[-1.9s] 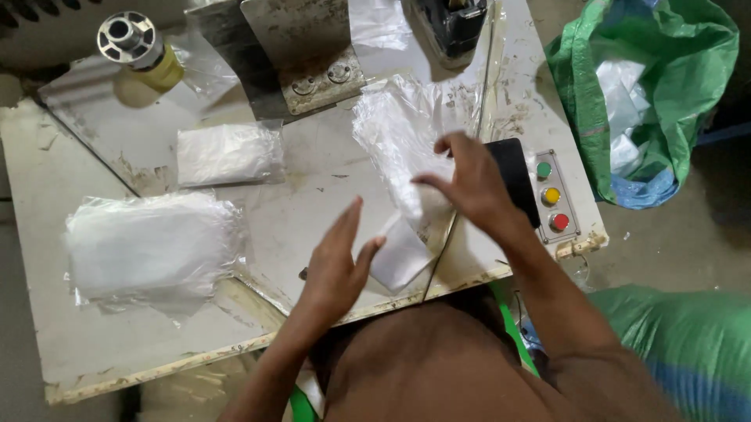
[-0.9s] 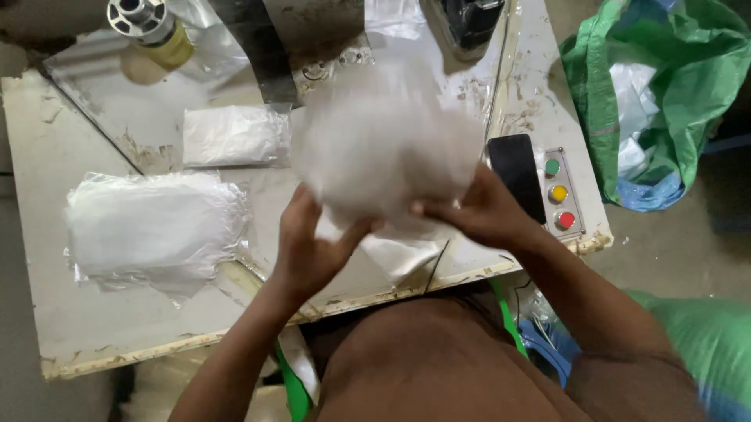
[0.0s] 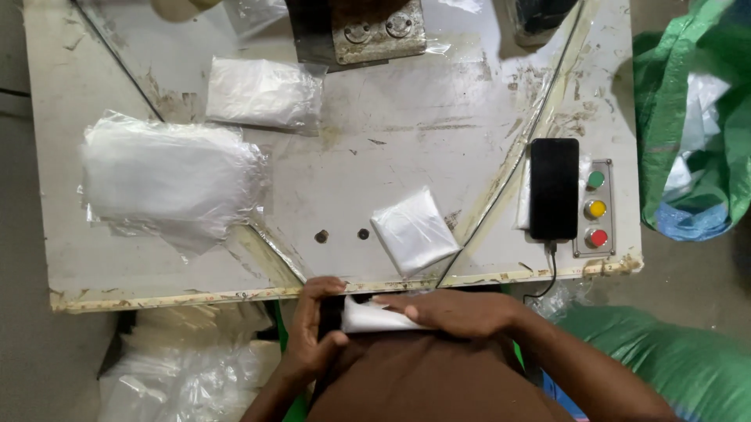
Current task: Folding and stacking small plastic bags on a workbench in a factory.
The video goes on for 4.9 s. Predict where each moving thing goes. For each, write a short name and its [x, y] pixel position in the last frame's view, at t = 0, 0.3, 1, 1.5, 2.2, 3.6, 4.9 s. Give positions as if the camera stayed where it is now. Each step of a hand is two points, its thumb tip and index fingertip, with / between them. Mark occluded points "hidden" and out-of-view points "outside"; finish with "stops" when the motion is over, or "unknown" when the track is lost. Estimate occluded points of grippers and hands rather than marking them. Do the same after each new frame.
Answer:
stack of small white plastic bags: [381, 316] [358, 275] [381, 251] [380, 158] [355, 237] [365, 208] [391, 272]
single clear plastic sleeve: hidden hidden hidden [212, 209] [319, 179] hidden hidden
left hand: [340, 336]/[340, 293] [352, 271]/[342, 269] [259, 234]/[243, 197] [203, 196]/[211, 191] [321, 229]/[302, 213] [375, 217]/[352, 179] [383, 254]/[373, 234]
right hand: [407, 312]/[376, 299] [387, 289]/[375, 261] [376, 270]/[370, 250] [363, 180]/[372, 161] [376, 233]/[361, 226] [375, 225]/[367, 188] [396, 245]/[388, 233]

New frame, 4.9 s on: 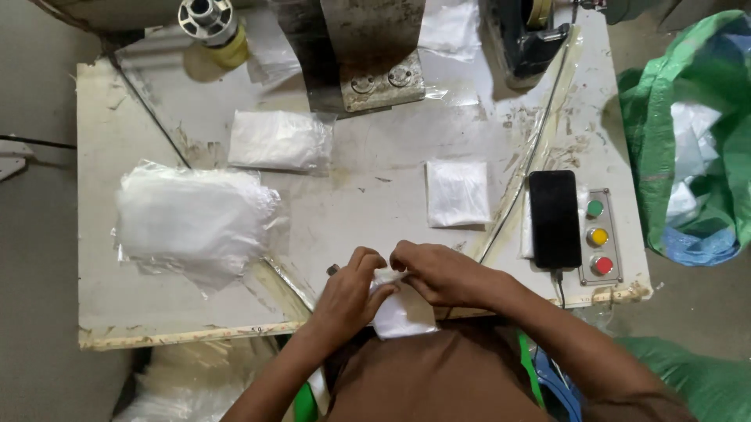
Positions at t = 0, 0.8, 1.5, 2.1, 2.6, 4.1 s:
stack of small white plastic bags: [401, 307] [382, 249] [368, 237] [409, 236] [453, 188] [453, 188]
white bag bundle in clear sleeve: [279, 142] [279, 142] [279, 142] [279, 142] [266, 141] [382, 252]
left hand: [394, 289]/[384, 269] [354, 248]/[368, 224] [365, 262]/[376, 247] [427, 261]/[432, 254] [303, 184]/[298, 138] [367, 239]/[351, 207]
right hand: [406, 280]/[398, 269] [447, 159]/[440, 124] [560, 29]/[545, 47] [442, 264]/[447, 257] [458, 215]/[481, 182] [377, 228]/[371, 203]

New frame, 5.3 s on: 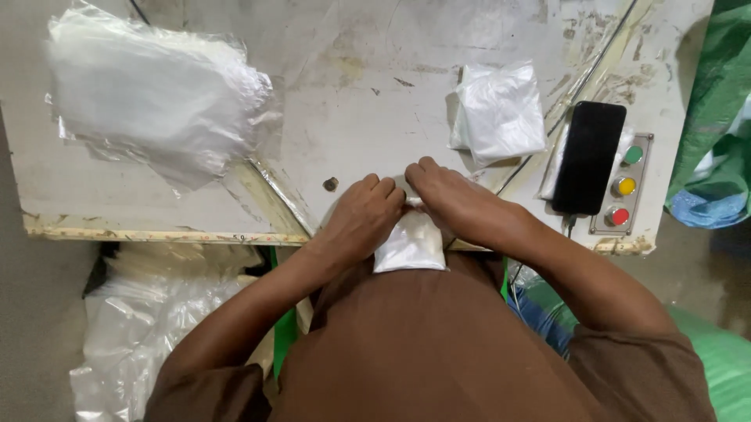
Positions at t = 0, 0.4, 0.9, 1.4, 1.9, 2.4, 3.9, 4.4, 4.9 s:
stack of small white plastic bags: [502, 111] [502, 111] [502, 111] [502, 111] [502, 111] [524, 162] hidden hidden hidden
white bag bundle in clear sleeve: [410, 238] [430, 162] [432, 136] [459, 129] [507, 168] [549, 140] hidden hidden hidden
small square packet of white bags: [472, 131] hidden hidden hidden hidden [490, 177] hidden hidden hidden
stack of translucent plastic bags: hidden hidden hidden hidden hidden hidden outside [418, 198] [358, 226]
left hand: [403, 204]/[390, 208] [402, 151]/[423, 135] [419, 167]/[444, 152] [457, 169]/[464, 165] [463, 140]/[488, 129] [560, 124]/[552, 109] [664, 3]/[560, 23] [413, 203]/[397, 204] [337, 203]/[337, 198]
right hand: [420, 214]/[417, 197] [533, 70]/[524, 23] outside [493, 124]/[494, 106] [497, 160]/[512, 138] [519, 163]/[526, 128] [576, 75]/[574, 60] [565, 169]/[527, 115] [418, 179]/[429, 181]

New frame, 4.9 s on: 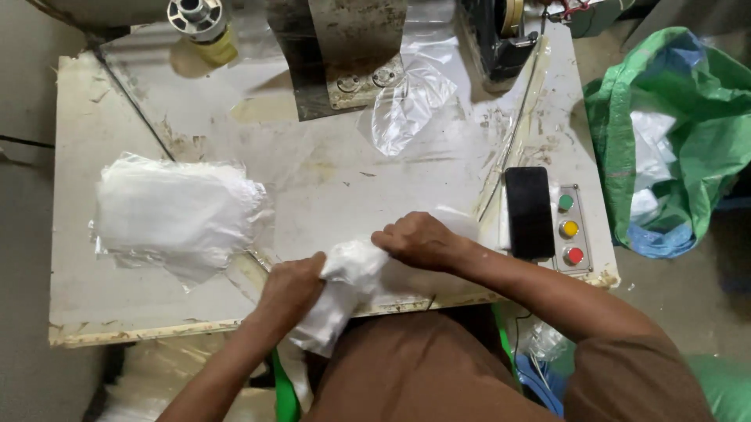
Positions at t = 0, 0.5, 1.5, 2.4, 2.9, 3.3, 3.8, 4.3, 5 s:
stack of translucent plastic bags: [338, 293] [268, 233] [303, 257] [325, 252] [316, 265] [313, 258] [305, 258] [350, 260] [347, 262]
left hand: [319, 277]/[319, 272] [264, 250]/[279, 257] [294, 266]/[286, 248] [313, 259]/[309, 243] [301, 269]/[298, 255] [300, 261]/[303, 247] [294, 264]/[294, 250] [347, 262]/[340, 258] [332, 268]/[333, 258]
right hand: [382, 244]/[392, 244] [430, 136]/[430, 120] [398, 88]/[406, 81] [510, 91]/[509, 102] [403, 70]/[414, 67] [417, 72]/[421, 68] [405, 87]/[400, 69] [340, 155]/[324, 147] [602, 171]/[582, 192]

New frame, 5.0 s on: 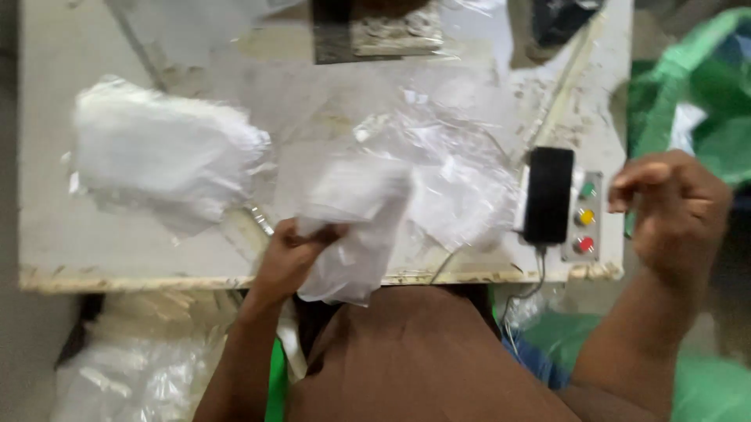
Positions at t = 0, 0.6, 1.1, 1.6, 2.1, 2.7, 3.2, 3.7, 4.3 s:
stack of translucent plastic bags: [354, 229] [393, 213] [420, 300] [383, 304] [384, 228] [437, 195] [336, 249] [381, 188] [264, 169]
single clear plastic sleeve: hidden hidden hidden hidden hidden [250, 170] [287, 213] [318, 150] [233, 185]
left hand: [339, 233]/[340, 223] [392, 202]/[390, 201] [368, 273]/[376, 278] [355, 293]/[375, 314] [360, 224]/[338, 197] [270, 173]/[238, 165] [332, 238]/[331, 218] [316, 197]/[331, 175] [327, 201]/[330, 195]
right hand: [653, 159]/[623, 181] [486, 231]/[418, 178] [429, 305]/[408, 271] [402, 312]/[369, 285] [386, 230]/[388, 222] [427, 206]/[434, 185] [349, 255]/[330, 226] [385, 177]/[367, 172] [299, 198]/[311, 210]

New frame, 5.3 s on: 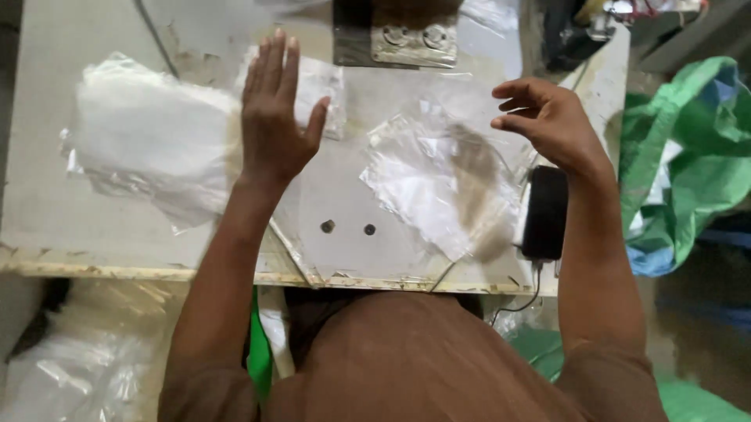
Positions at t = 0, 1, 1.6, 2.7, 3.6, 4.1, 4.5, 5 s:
loose stack of translucent plastic bags: [437, 182] [460, 207] [450, 264] [403, 268] [434, 231] [443, 214] [442, 303] [491, 203]
single clear plastic sleeve: hidden hidden hidden hidden [266, 163] [258, 197] [408, 232] [421, 178]
left hand: [325, 97]/[292, 41] [403, 219]/[410, 200] [418, 262]/[399, 228] [391, 259]/[381, 257] [275, 145]/[255, 128] [245, 179]/[244, 183] [423, 262]/[434, 256] [436, 243]/[447, 225]
right hand: [494, 122]/[496, 94] [453, 208]/[456, 189] [454, 280]/[446, 252] [427, 276]/[413, 240] [439, 238]/[440, 218] [442, 222]/[443, 203] [433, 283]/[413, 267] [471, 225]/[462, 193]

